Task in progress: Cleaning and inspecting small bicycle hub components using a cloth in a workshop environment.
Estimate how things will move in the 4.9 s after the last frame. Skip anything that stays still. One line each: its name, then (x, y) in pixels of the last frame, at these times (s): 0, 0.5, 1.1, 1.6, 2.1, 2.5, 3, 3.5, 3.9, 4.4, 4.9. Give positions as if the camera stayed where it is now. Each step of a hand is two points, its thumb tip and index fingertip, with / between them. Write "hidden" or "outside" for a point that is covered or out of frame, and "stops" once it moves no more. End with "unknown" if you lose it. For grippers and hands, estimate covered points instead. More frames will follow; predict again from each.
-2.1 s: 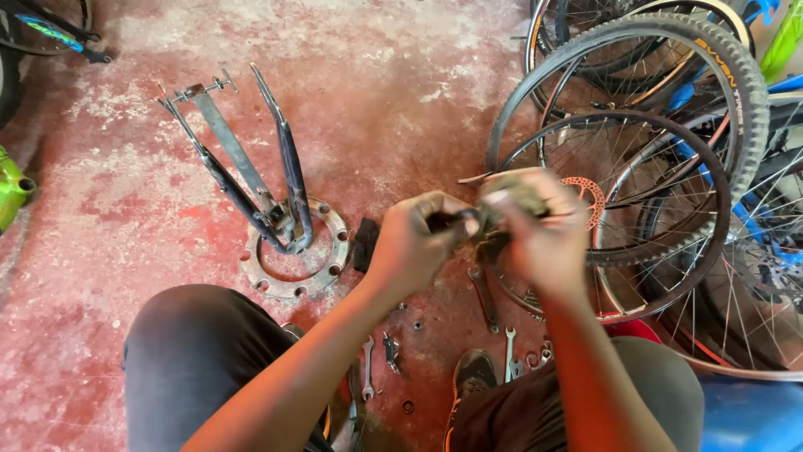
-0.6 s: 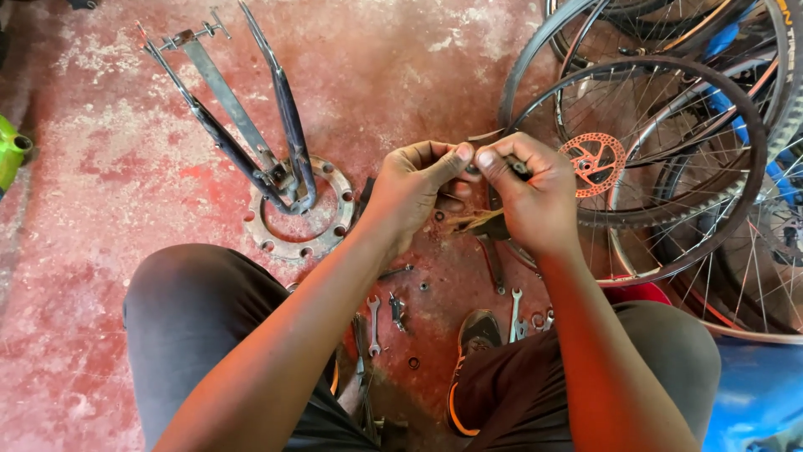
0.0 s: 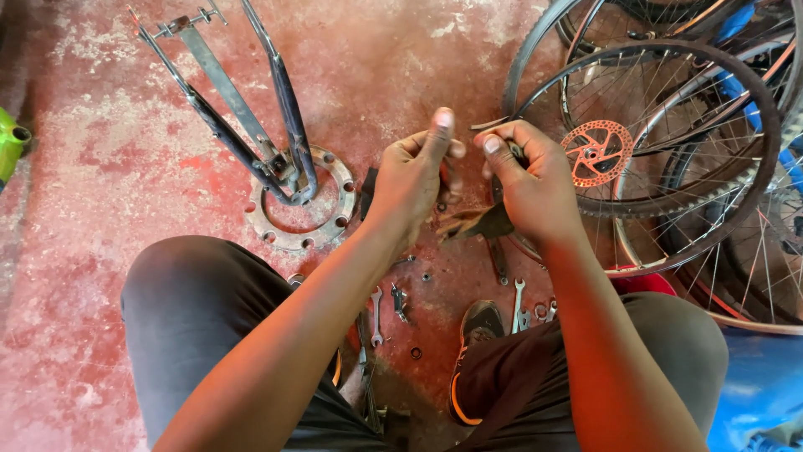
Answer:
dirty olive cloth: (487, 216) (501, 186) (469, 187) (490, 209) (464, 268) (462, 248) (459, 218) (529, 188) (528, 181) (542, 157) (547, 159)
small black seal ring: (442, 206) (442, 206) (442, 206) (442, 206) (442, 206) (446, 135) (470, 136) (548, 137) (532, 139) (511, 131) (505, 138)
hub axle with cone: (404, 260) (404, 260) (404, 260) (404, 260) (404, 260) (406, 250) (436, 179) (469, 157) (484, 165) (481, 158) (483, 156)
left hand: (446, 118)/(463, 155) (501, 160)/(505, 175) (467, 135)/(452, 156) (438, 208)/(429, 218) (408, 271)/(402, 257) (402, 259)/(400, 254) (440, 182)/(439, 180) (467, 164)/(470, 140) (473, 172)/(490, 134) (472, 162)/(489, 131) (477, 161)/(499, 128)
right hand: (495, 139)/(480, 143) (508, 129)/(517, 127) (468, 171)/(466, 156) (495, 159)/(492, 185) (454, 245)/(454, 248) (447, 248)/(454, 247) (451, 198)/(451, 191) (515, 146)/(512, 131) (499, 153)/(498, 136) (506, 159)/(516, 143) (510, 160)/(510, 145)

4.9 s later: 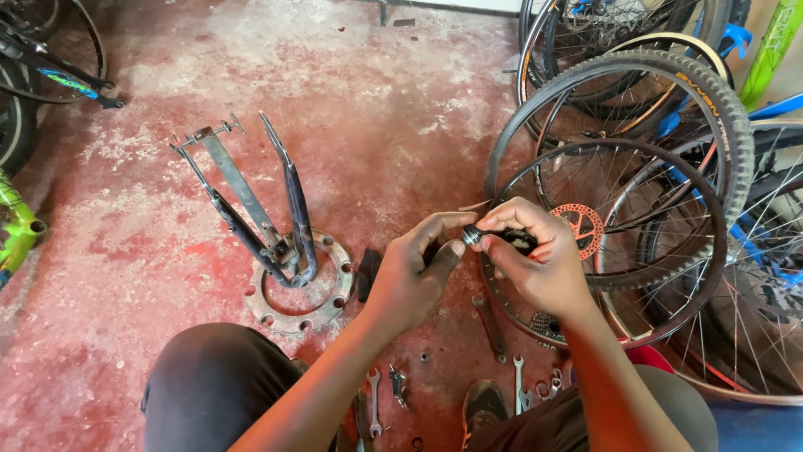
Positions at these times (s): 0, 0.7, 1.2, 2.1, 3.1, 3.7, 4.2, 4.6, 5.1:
dirty olive cloth: (516, 240) (508, 241) (506, 242) (512, 257) (473, 264) (471, 277) (496, 275) (491, 283) (500, 286)
small black seal ring: (473, 234) (464, 229) (461, 222) (467, 228) hidden hidden hidden hidden hidden
hub axle with cone: (462, 239) (456, 234) (457, 226) (459, 241) (464, 221) (465, 234) (468, 245) (470, 252) (465, 244)
left hand: (456, 243)/(472, 216) (447, 235)/(465, 215) (445, 228)/(459, 210) (452, 223)/(472, 214) (460, 228)/(460, 215) (449, 227)/(458, 254) (450, 221)/(465, 245) (451, 227)/(459, 267) (472, 272)/(458, 306)
right hand: (485, 240)/(483, 229) (469, 244)/(479, 234) (465, 238)/(478, 230) (473, 240)/(474, 242) (480, 241)/(497, 222) (486, 238)/(488, 238) (496, 236)/(495, 226) (488, 241)/(485, 237) (464, 288)/(468, 283)

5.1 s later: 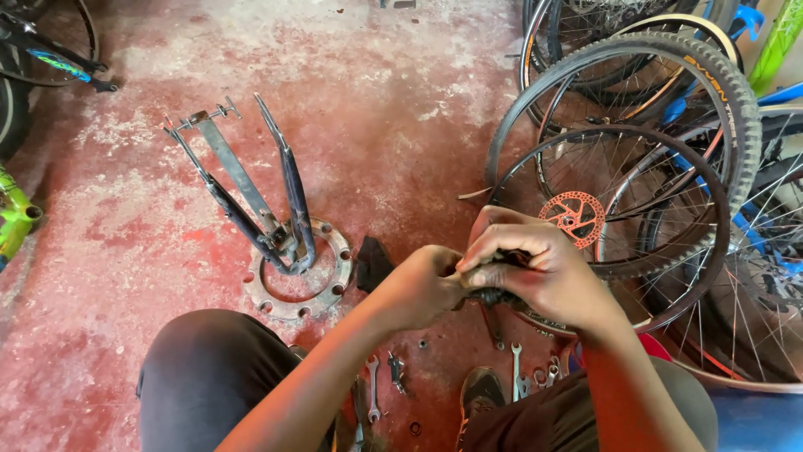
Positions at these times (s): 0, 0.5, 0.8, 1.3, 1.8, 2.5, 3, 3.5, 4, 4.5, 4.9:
dirty olive cloth: (499, 276) (524, 239) (513, 237) (506, 240) (506, 239) (491, 261) (491, 258) (496, 245) (492, 243) stops
hub axle with cone: (464, 234) (460, 228) (449, 246) (458, 248) (456, 248) (454, 253) (463, 250) (458, 257) (462, 253) (455, 259) (456, 257)
left hand: (471, 262)/(456, 296) (451, 238)/(462, 230) (448, 240)/(462, 227) (466, 247)/(463, 226) (467, 241)/(451, 217) (470, 231)/(454, 221) (458, 223)/(456, 215) (456, 235)/(450, 219) (456, 231)/(451, 208) (456, 242)/(458, 214) (456, 239)/(456, 213)
right hand: (462, 278)/(466, 273) (526, 190)/(513, 201) (511, 198)/(504, 212) (496, 203)/(494, 221) (505, 200)/(494, 217) (470, 230)/(474, 227) (469, 227)/(473, 227) (473, 225)/(476, 228) (476, 223)/(473, 221) (469, 225)/(472, 225) (467, 224)/(470, 225)

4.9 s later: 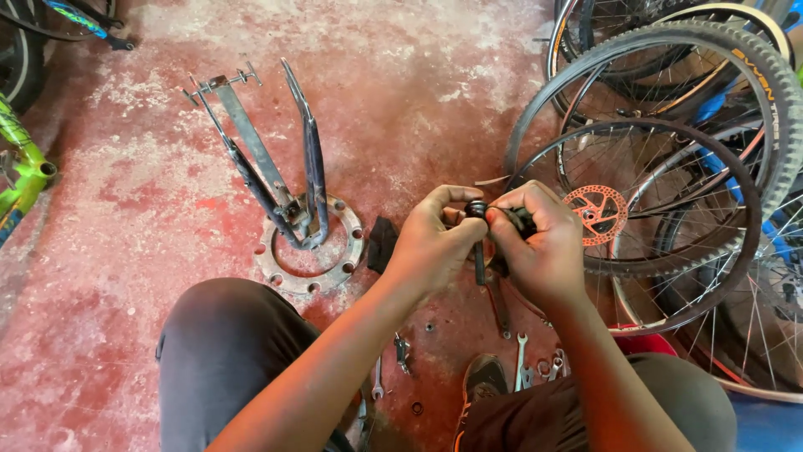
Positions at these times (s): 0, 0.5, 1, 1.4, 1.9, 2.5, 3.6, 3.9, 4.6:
dirty olive cloth: (514, 231) (511, 232) (513, 223) (500, 215) (471, 226) (469, 225) (470, 215) (472, 206) (559, 193)
hub axle with cone: (478, 245) (478, 249) (465, 223) (434, 249) (420, 299) hidden hidden hidden (425, 321)
silver cone nut: (429, 328) (429, 328) (429, 328) (429, 328) (429, 328) (429, 328) hidden hidden (503, 159)
left hand: (479, 227)/(480, 200) (476, 234)/(481, 202) (469, 236)/(469, 211) (437, 259)/(429, 261) (419, 300)/(420, 296) (416, 308)/(414, 296) (426, 307)/(429, 302) (441, 307)/(434, 296) (508, 180)/(525, 145)
right hand: (494, 212)/(496, 213) (492, 215)/(493, 215) (516, 191)/(515, 192) (508, 194)/(506, 179) (471, 208)/(473, 200) (472, 207)/(473, 201) (470, 198)/(473, 193) (470, 186)/(475, 180) (582, 159)/(583, 150)

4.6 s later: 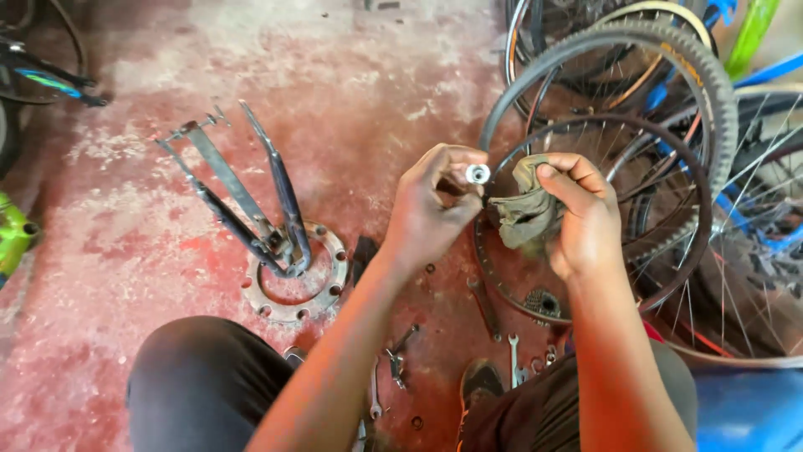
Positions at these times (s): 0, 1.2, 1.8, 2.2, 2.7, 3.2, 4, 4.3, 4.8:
dirty olive cloth: (524, 205) (497, 232) (485, 243) (487, 243) (485, 252) (487, 266) (488, 260) (484, 267) (487, 252)
silver cone nut: (478, 173) (463, 215) (464, 213) (475, 209) (474, 215) (479, 233) (475, 223) (482, 214) (467, 211)
left hand: (473, 196)/(484, 162) (465, 224)/(455, 217) (444, 226)/(458, 195) (455, 217)/(466, 192) (460, 222)/(463, 203) (450, 224)/(479, 224) (464, 227)/(469, 210) (463, 231)/(478, 233) (455, 220)/(453, 197)
right hand: (543, 171)/(543, 161) (492, 208)/(496, 201) (465, 225)/(476, 216) (471, 221)/(481, 209) (471, 220)/(476, 217) (484, 226)/(486, 229) (476, 220)/(480, 221) (492, 212)/(488, 218) (504, 206)/(501, 207)

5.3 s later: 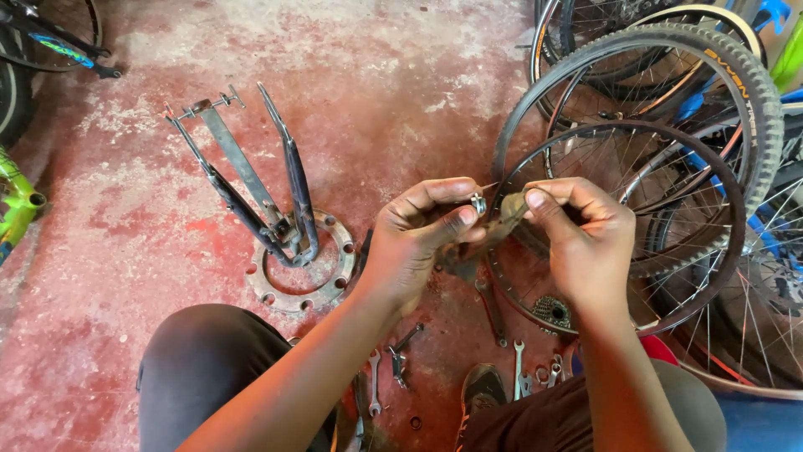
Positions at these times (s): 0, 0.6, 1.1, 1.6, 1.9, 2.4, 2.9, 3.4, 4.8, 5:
dirty olive cloth: (489, 232) (500, 223) (484, 244) (467, 242) (448, 255) (449, 248) (446, 252) (450, 251) (460, 252) (456, 258)
silver cone nut: (478, 203) (473, 207) (480, 215) (470, 209) (461, 199) (467, 204) (468, 211) (469, 217) hidden (475, 215)
left hand: (472, 211)/(470, 187) (469, 213)/(463, 189) (472, 218)/(467, 196) (467, 219)/(460, 204) (456, 208)/(448, 191) (465, 213)/(461, 199) (451, 218)/(472, 213) (465, 232)/(469, 206) (462, 218)/(492, 212) (468, 224)/(491, 204)
right hand: (528, 198)/(529, 191) (552, 190)/(546, 186) (526, 200)/(530, 190) (487, 205)/(488, 196) (460, 219)/(465, 201) (475, 213)/(481, 201) (473, 214)/(481, 205) (477, 224)/(484, 218) (489, 218)/(493, 218) (497, 214)/(502, 216)

